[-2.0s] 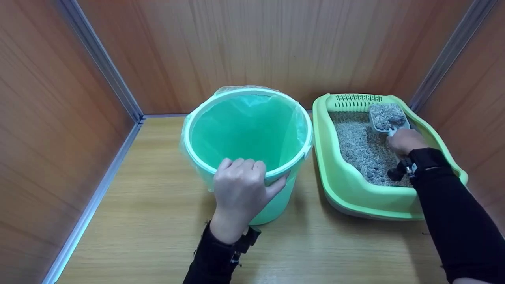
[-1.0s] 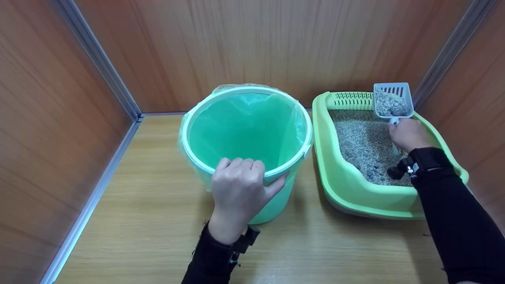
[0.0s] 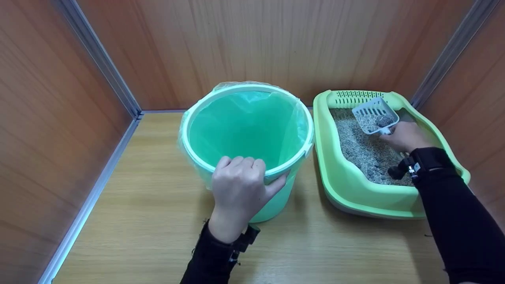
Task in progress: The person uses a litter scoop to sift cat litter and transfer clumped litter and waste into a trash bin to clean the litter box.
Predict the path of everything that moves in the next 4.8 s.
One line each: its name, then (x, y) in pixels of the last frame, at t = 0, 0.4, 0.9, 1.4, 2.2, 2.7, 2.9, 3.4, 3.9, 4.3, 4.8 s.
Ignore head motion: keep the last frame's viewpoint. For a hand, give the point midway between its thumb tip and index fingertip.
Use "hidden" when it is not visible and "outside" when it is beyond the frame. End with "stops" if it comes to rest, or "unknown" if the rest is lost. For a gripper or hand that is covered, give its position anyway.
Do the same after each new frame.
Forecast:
right hand: (383, 141) (383, 143) (379, 145) (378, 142) (374, 136) (373, 137) (372, 136) (376, 145) (377, 145) (374, 143) (371, 140)

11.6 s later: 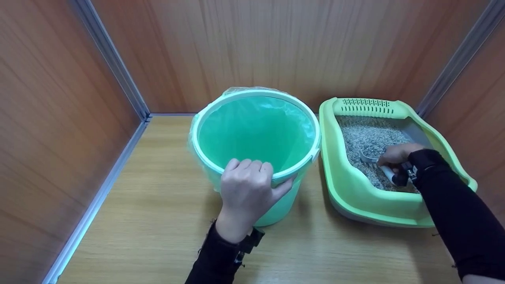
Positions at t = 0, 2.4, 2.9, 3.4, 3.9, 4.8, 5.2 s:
pale blue slotted litter scoop: (373, 158) (378, 144) (387, 135) (388, 127) (391, 124) (391, 119) (388, 120)
right hand: (380, 170) (382, 164) (391, 152) (390, 145) (390, 143) stops

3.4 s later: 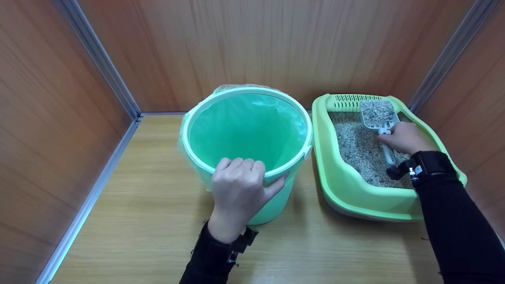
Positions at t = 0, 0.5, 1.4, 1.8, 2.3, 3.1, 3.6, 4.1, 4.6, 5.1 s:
right hand: (383, 140) (383, 139) (382, 135) (381, 135) (376, 137) (374, 131) (375, 129) (384, 131) (384, 135) (382, 137)

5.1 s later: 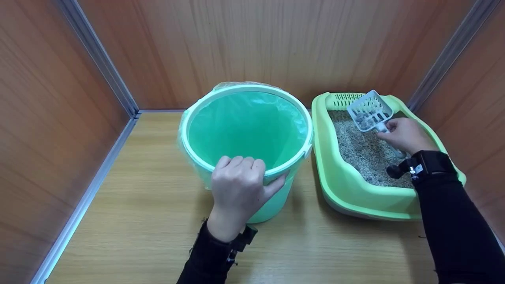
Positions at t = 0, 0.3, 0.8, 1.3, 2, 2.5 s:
pale blue slotted litter scoop: (373, 117) (373, 117) (371, 118) (370, 116) (374, 106) (368, 89)
right hand: (381, 136) (380, 136) (375, 133) (373, 131) (377, 121) (375, 106)

